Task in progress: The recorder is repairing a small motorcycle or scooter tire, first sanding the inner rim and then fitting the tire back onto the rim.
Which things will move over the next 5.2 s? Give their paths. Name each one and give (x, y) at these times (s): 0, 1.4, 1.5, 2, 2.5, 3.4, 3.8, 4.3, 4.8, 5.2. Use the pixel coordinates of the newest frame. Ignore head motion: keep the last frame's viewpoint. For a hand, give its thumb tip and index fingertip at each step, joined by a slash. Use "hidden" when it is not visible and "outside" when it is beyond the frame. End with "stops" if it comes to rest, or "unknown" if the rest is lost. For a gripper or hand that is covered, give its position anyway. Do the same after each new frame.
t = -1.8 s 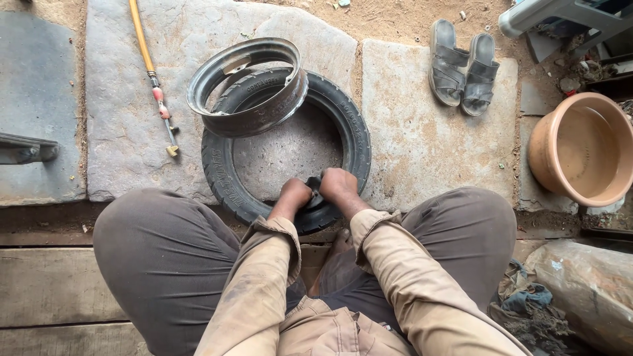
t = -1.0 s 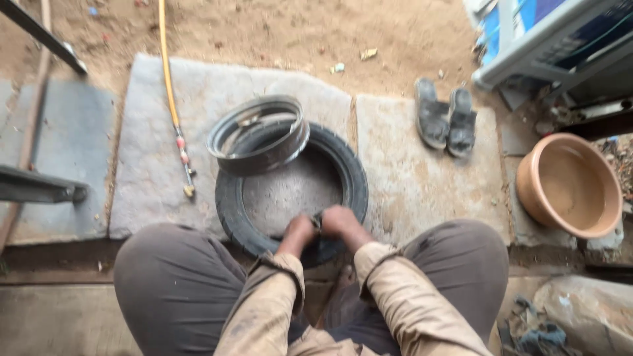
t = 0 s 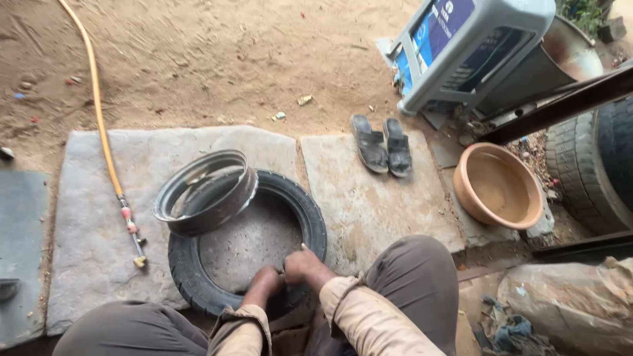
left hand: (287, 278)/(282, 275) (285, 279)/(282, 277) (286, 278)/(281, 275) (300, 301)/(281, 269) (304, 302)/(282, 270) (299, 303)/(281, 274) (300, 303)/(287, 286) (298, 298)/(288, 290) (298, 304)/(286, 286) (302, 294)/(288, 284)
right hand: (288, 275)/(292, 271) (297, 265)/(294, 267) (297, 262)/(292, 263) (306, 287)/(289, 256) (313, 293)/(290, 261) (304, 290)/(285, 262) (311, 292)/(289, 265) (313, 290)/(297, 273) (300, 292)/(293, 266) (306, 288)/(297, 271)

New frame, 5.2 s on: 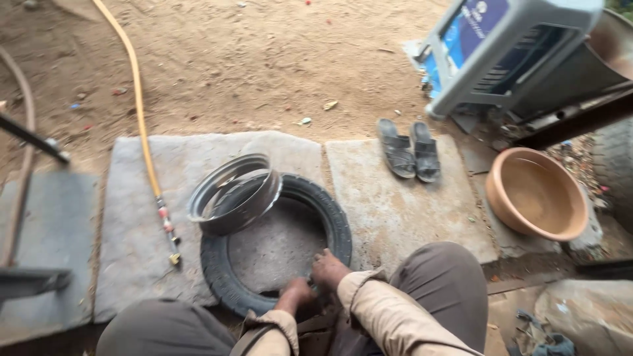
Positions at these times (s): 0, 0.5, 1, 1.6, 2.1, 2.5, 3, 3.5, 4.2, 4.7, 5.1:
left hand: (322, 302)/(308, 290) (329, 314)/(298, 275) (328, 314)/(305, 284) (331, 311)/(305, 284) (330, 311)/(308, 296) (317, 307)/(302, 297) (313, 316)/(301, 297) (319, 310)/(298, 288) (316, 314)/(299, 288) (313, 312)/(299, 294) (308, 309)/(296, 290)
right hand: (326, 296)/(318, 278) (334, 307)/(319, 273) (333, 308)/(315, 277) (331, 313)/(315, 280) (334, 307)/(325, 284) (322, 308)/(319, 288) (323, 311)/(320, 292) (322, 308)/(313, 282) (325, 308)/(307, 274) (323, 305)/(310, 276) (321, 307)/(310, 278)

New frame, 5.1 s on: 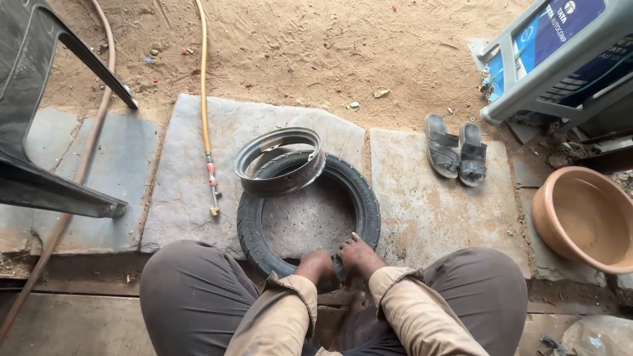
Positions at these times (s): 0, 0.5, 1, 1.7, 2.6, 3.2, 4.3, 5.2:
metal wheel rim: (280, 161) (278, 157) (291, 180) (308, 209) (329, 200) (328, 213) (319, 210) (340, 229)
left hand: (336, 283)/(326, 264) (268, 193)/(264, 173) (302, 220)/(309, 217) (294, 208)/(287, 200) (285, 201)/(285, 191) (284, 214)/(288, 207) (297, 201)/(273, 202) (338, 222)/(339, 229)
right hand: (347, 286)/(339, 257) (339, 228)/(350, 218) (343, 208)/(346, 211) (341, 224)/(349, 220) (361, 203)/(368, 208) (370, 215)/(371, 213) (363, 205)/(365, 200) (359, 190)/(357, 179)

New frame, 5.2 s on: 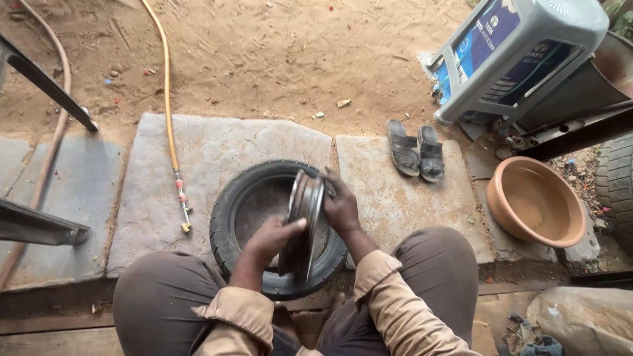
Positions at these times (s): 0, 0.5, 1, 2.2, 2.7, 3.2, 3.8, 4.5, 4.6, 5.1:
metal wheel rim: (304, 225) (265, 203) (271, 204) (293, 216) (294, 219) (292, 222) (287, 224) (282, 226) stops
left hand: (303, 220)/(306, 227) (265, 191)/(275, 182) (264, 194)/(268, 182) (262, 211)/(242, 202) (262, 223)/(242, 215) (259, 234)/(235, 222) (255, 233)/(234, 223) (247, 235)/(227, 214) (249, 235)/(226, 216) (256, 233)/(230, 217)
right hand: (322, 188)/(319, 178) (305, 233)/(309, 189) (308, 199)/(324, 179) (339, 200)/(335, 191) (339, 197)/(333, 188) (329, 195)/(324, 187) (324, 198)/(321, 186) (316, 214)/(323, 199) (314, 215)/(322, 200) (311, 225)/(310, 215)

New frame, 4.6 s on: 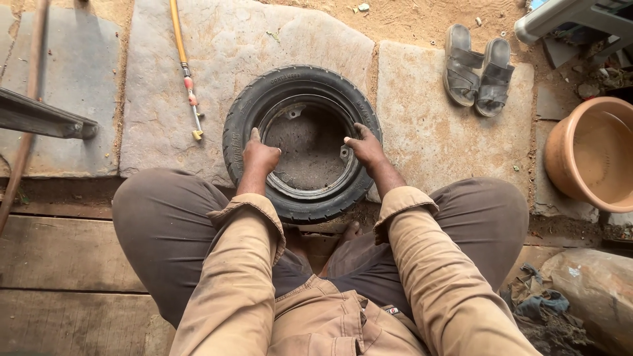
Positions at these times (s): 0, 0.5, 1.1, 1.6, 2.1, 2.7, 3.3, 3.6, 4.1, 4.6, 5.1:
black rubber scooter tire: (302, 143) (303, 143) (301, 142) (300, 143) (303, 140) (302, 146) (298, 141) (298, 135) (298, 127) (300, 138) (301, 148)
left hand: (274, 152)/(250, 128) (282, 151)/(255, 130) (318, 180)/(308, 165) (313, 205)/(313, 184) (315, 216)/(318, 182) (284, 160)/(282, 150) (250, 139)/(223, 97) (261, 139)/(228, 96) (271, 130)/(228, 88) (270, 134)/(229, 91) (272, 141)/(231, 97)
right hand: (347, 140)/(358, 124) (341, 150)/(342, 140) (335, 183)/(335, 169) (334, 187)/(334, 178) (340, 175)/(332, 174) (347, 154)/(361, 127) (339, 150)/(370, 115) (332, 152)/(368, 112) (335, 153)/(368, 109) (336, 156)/(369, 113) (337, 143)/(386, 123)

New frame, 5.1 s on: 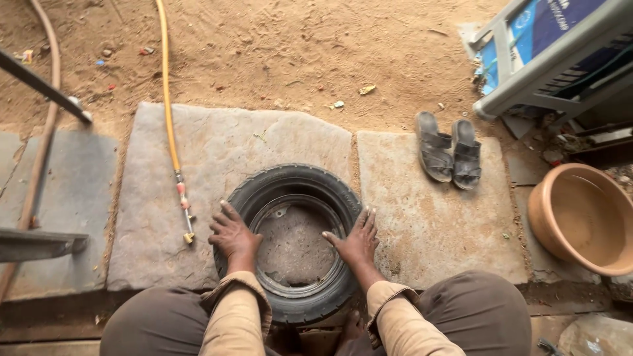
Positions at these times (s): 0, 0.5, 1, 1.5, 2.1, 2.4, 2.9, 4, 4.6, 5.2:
black rubber scooter tire: (290, 243) (295, 235) (318, 205) (333, 207) (338, 213) (339, 208) (332, 212) (336, 222) (333, 221) (328, 214)
metal wheel rim: (296, 245) (294, 237) (316, 218) (330, 221) (332, 222) (331, 224) (327, 223) (333, 230) (331, 224) (327, 227)
left hand: (261, 237)/(219, 202) (265, 232)/(223, 193) (272, 202)/(237, 177) (299, 210)/(271, 196) (312, 219)/(281, 204) (335, 237)/(282, 184) (355, 213)/(301, 162) (348, 260)/(314, 199) (332, 236)/(300, 208) (320, 238)/(293, 200)
right hand: (325, 234)/(370, 208) (356, 205)/(374, 211) (414, 200)/(400, 198) (448, 201)/(441, 195) (371, 209)/(364, 216) (366, 217)/(365, 218) (364, 230)/(358, 214) (367, 230)/(358, 224) (361, 225)/(356, 221) (361, 223)/(352, 226)

